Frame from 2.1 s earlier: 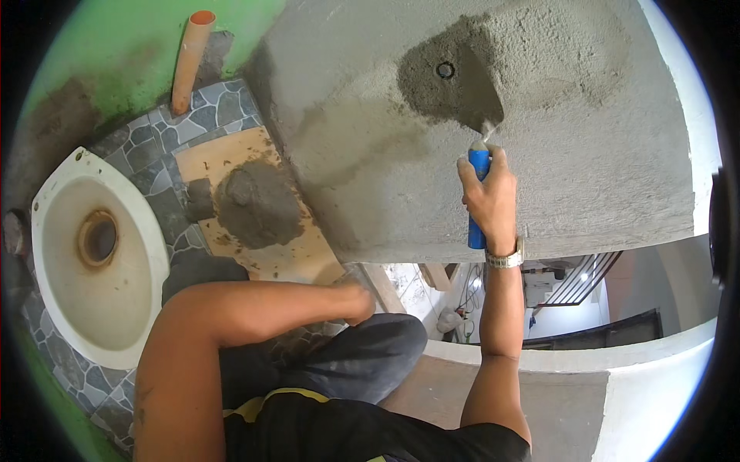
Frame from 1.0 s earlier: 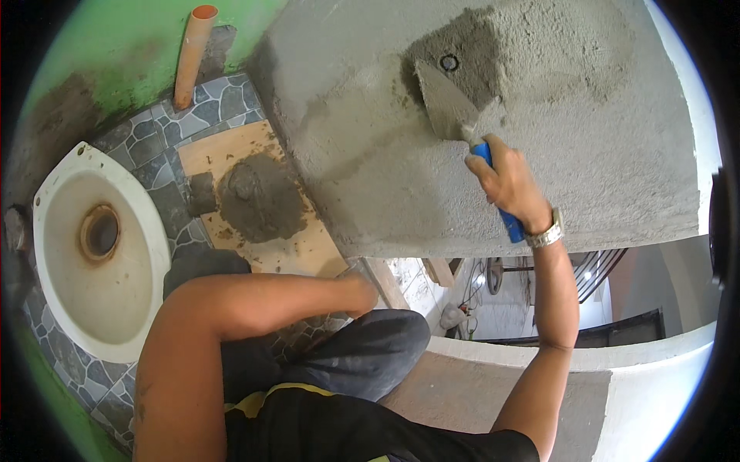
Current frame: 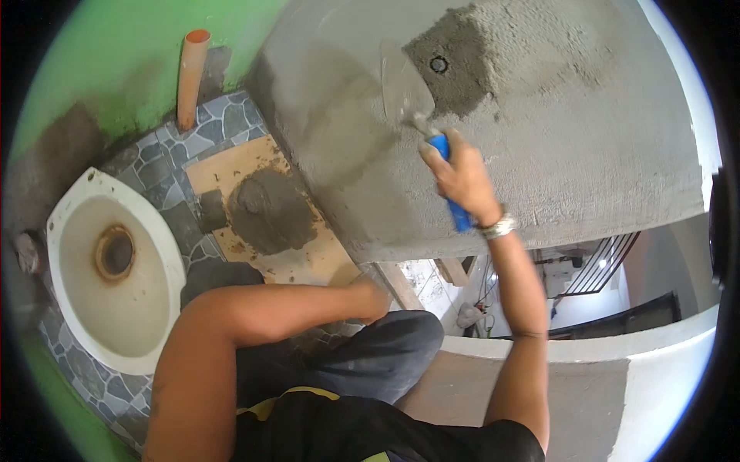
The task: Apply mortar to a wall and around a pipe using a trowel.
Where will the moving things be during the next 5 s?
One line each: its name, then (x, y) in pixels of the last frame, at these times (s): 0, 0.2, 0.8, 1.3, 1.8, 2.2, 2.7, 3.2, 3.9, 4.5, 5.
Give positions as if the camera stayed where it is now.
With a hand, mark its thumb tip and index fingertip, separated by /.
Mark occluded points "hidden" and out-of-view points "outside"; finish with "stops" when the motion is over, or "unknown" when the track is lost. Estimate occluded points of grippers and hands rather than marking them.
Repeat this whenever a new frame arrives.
blue-handled metal trowel: (421, 122) (397, 98) (375, 83) (379, 96) (382, 123) (423, 121) (425, 130) (498, 137) (505, 96) (499, 96) (504, 85)
right hand: (427, 145)/(439, 145) (380, 119)/(395, 115) (359, 95)/(375, 93) (370, 106)/(386, 102) (379, 136)/(389, 138) (417, 137)/(430, 133) (423, 144)/(435, 151) (481, 161)/(489, 157) (499, 123)/(517, 120) (504, 120)/(518, 107) (508, 111)/(522, 102)

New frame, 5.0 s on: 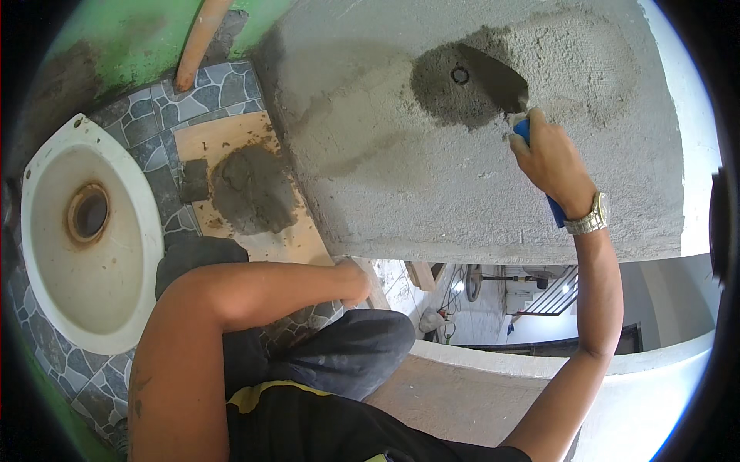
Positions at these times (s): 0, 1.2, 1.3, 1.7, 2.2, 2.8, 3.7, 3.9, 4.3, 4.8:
blue-handled metal trowel: (521, 110) (303, 234) (296, 259) (274, 238) (296, 213) (518, 155) (527, 153) (539, 158) (537, 128) (528, 120)
left hand: (342, 297)/(347, 293) (331, 385)/(336, 379) (325, 388)/(326, 381) (303, 373)/(300, 367) (318, 364)/(322, 361) (333, 308)/(337, 306) (339, 308)/(342, 306) (337, 306)/(340, 305) (337, 304)/(343, 301) (339, 301)/(342, 298)
right hand: (520, 134)/(534, 129) (298, 260)/(307, 252) (290, 280)/(301, 270) (273, 260)/(285, 245) (290, 239)/(300, 228) (505, 172)/(495, 178) (536, 164)/(520, 176) (543, 172)/(528, 186) (533, 135)/(532, 159) (535, 125)/(534, 150)

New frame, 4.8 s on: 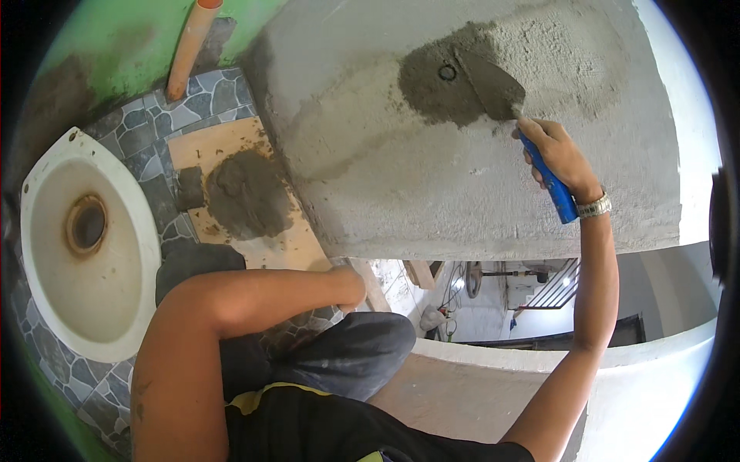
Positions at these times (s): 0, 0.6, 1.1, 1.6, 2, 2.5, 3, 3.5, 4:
blue-handled metal trowel: (517, 113) (520, 103) (558, 78) (523, 83) (549, 70) (506, 94) (550, 89) (487, 143) (495, 144)
right hand: (523, 118)/(524, 143) (516, 109)/(536, 136) (551, 90)/(561, 108) (533, 85)/(551, 105) (555, 78)/(573, 93) (508, 104)/(528, 108) (545, 107)/(560, 111) (474, 159)/(474, 163) (475, 162)/(474, 168)

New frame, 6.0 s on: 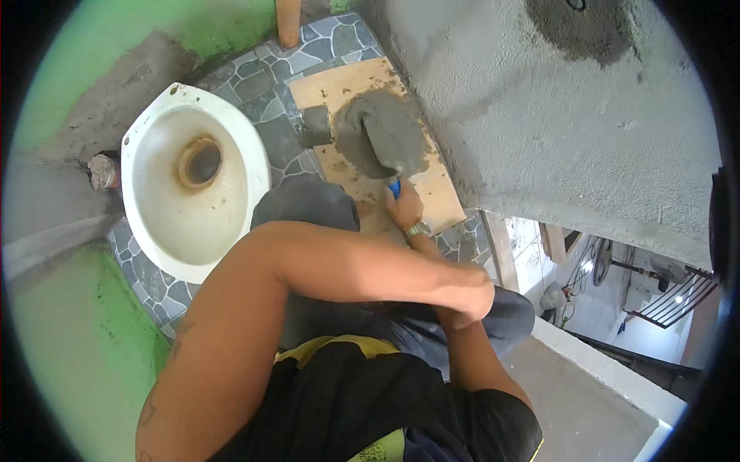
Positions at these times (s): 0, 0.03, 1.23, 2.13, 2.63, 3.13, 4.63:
blue-handled metal trowel: (391, 166) (397, 165) (568, 134) (610, 145) (615, 106) (625, 123) (655, 95)
left hand: (449, 273)/(441, 275) (451, 274)/(443, 275) (443, 289)/(449, 287) (449, 289)/(453, 284) (453, 281)/(455, 280) (455, 285)/(456, 283) (463, 276)/(468, 276)
right hand: (391, 187)/(402, 184) (395, 189)/(405, 183) (557, 147)/(544, 136) (590, 139)/(581, 144) (602, 114)/(590, 129) (610, 129)/(597, 144) (654, 112)/(654, 135)

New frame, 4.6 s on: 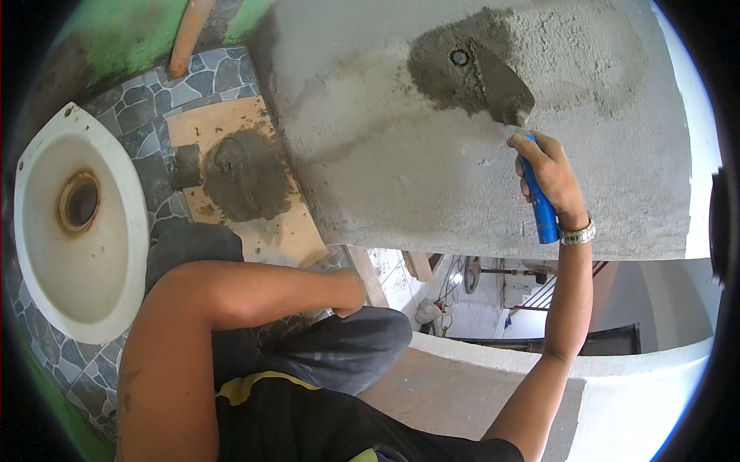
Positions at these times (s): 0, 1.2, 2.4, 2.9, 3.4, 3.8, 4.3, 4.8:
blue-handled metal trowel: (520, 121) (510, 151) (550, 115) (516, 103) (520, 90) (515, 89) (540, 92) (476, 156)
right hand: (518, 136)/(516, 154) (501, 169)/(510, 179) (534, 129)/(537, 148) (503, 116)/(507, 136) (518, 99)/(525, 123) (506, 97)/(520, 121) (523, 117)/(524, 107) (442, 160)/(440, 166)

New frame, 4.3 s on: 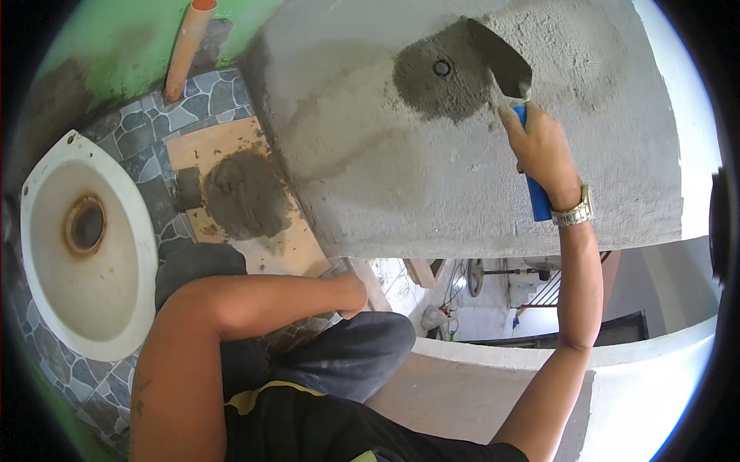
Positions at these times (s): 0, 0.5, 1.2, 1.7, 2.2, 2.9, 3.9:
blue-handled metal trowel: (524, 95) (466, 162) (402, 167) (412, 152) (395, 154) (417, 163) (465, 169)
left hand: (335, 306)/(339, 304) (333, 319)/(335, 319) (317, 329)/(317, 325) (319, 324)/(318, 321) (317, 323)/(317, 321) (320, 321)/(319, 315) (319, 318)/(322, 313)
right hand: (509, 121)/(509, 111) (434, 168)/(432, 173) (375, 176)/(377, 177) (381, 157)/(395, 154) (374, 161)/(387, 158) (393, 170)/(389, 169) (437, 181)/(448, 177)

